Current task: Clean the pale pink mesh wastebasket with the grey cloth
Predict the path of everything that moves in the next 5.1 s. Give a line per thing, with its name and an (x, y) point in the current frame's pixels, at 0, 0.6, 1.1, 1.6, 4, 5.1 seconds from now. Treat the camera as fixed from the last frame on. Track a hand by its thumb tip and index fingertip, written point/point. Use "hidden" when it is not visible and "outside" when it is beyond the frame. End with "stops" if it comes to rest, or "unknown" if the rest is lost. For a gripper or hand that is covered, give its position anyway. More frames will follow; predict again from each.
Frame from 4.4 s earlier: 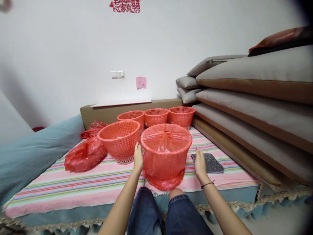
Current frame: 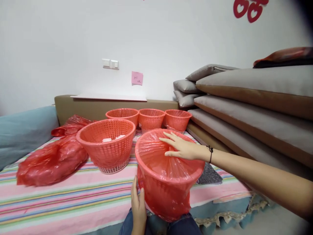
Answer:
pink mesh wastebasket: (168, 173) (171, 173) (175, 170) (169, 166) (194, 206) (189, 204)
red plastic bin liner: (169, 163) (171, 166) (170, 165) (169, 164) (185, 188) (181, 184)
left hand: (140, 187)/(135, 177) (138, 189)/(133, 180) (140, 193)/(132, 182) (139, 188)/(134, 180) outside outside
right hand: (165, 156)/(160, 139) (165, 179)/(156, 159) unknown

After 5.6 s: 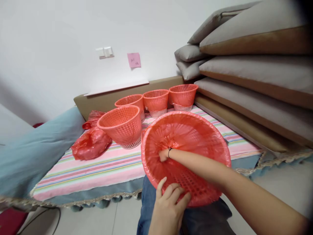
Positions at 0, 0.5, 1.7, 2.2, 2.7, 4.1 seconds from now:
pink mesh wastebasket: (185, 159) (179, 157) (171, 151) (173, 157) (172, 158) (170, 162)
red plastic bin liner: (179, 147) (175, 147) (170, 145) (173, 147) (172, 149) (170, 151)
left hand: (188, 201)/(192, 196) (184, 196)/(185, 188) (173, 166)/(175, 152) unknown

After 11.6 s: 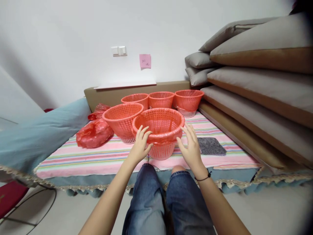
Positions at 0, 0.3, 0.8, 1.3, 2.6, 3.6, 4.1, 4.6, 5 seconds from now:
pink mesh wastebasket: (159, 134) (158, 135) (158, 136) (158, 134) (161, 132) (163, 131) (163, 132) (166, 132) (168, 130)
red plastic bin liner: (159, 129) (157, 132) (156, 136) (157, 134) (162, 132) (162, 132) (163, 131) (166, 130) (168, 130)
left hand: (151, 142)/(152, 132) (147, 147)/(145, 139) (150, 164)/(152, 156) (158, 165)/(160, 155) (156, 151)/(156, 148) (152, 146)/(150, 146) (146, 142)/(148, 142) (150, 153)/(150, 153) (156, 139)/(156, 140)
right hand: (178, 138)/(178, 128) (164, 138)/(159, 136) (166, 137)/(160, 136) (165, 137)/(160, 136) (139, 140)/(144, 138) (170, 137)/(172, 138) (176, 124)/(169, 122) (165, 136)/(166, 136) (184, 134)/(181, 134)

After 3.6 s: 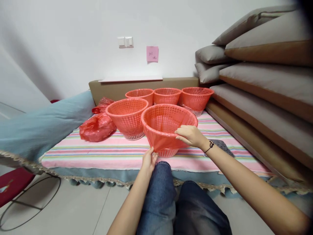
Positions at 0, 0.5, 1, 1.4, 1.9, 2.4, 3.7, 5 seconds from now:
pink mesh wastebasket: (168, 130) (167, 131) (171, 131) (173, 130) (172, 130) (172, 130) (176, 128) (175, 126)
red plastic bin liner: (166, 131) (167, 130) (171, 130) (173, 130) (173, 130) (172, 128) (176, 128) (175, 125)
left hand: (154, 145)/(153, 145) (149, 140)/(151, 141) (152, 152)/(153, 152) (160, 138)/(159, 139) (149, 139)/(151, 141) (153, 137)/(154, 140) (146, 141)/(149, 142) (134, 131)/(133, 121)
right hand: (176, 137)/(177, 138) (183, 124)/(175, 121) (170, 135)/(171, 136) (191, 136)/(187, 135) (189, 124)/(180, 117) (161, 137)/(164, 136) (199, 119)/(188, 117) (170, 133)/(173, 135)

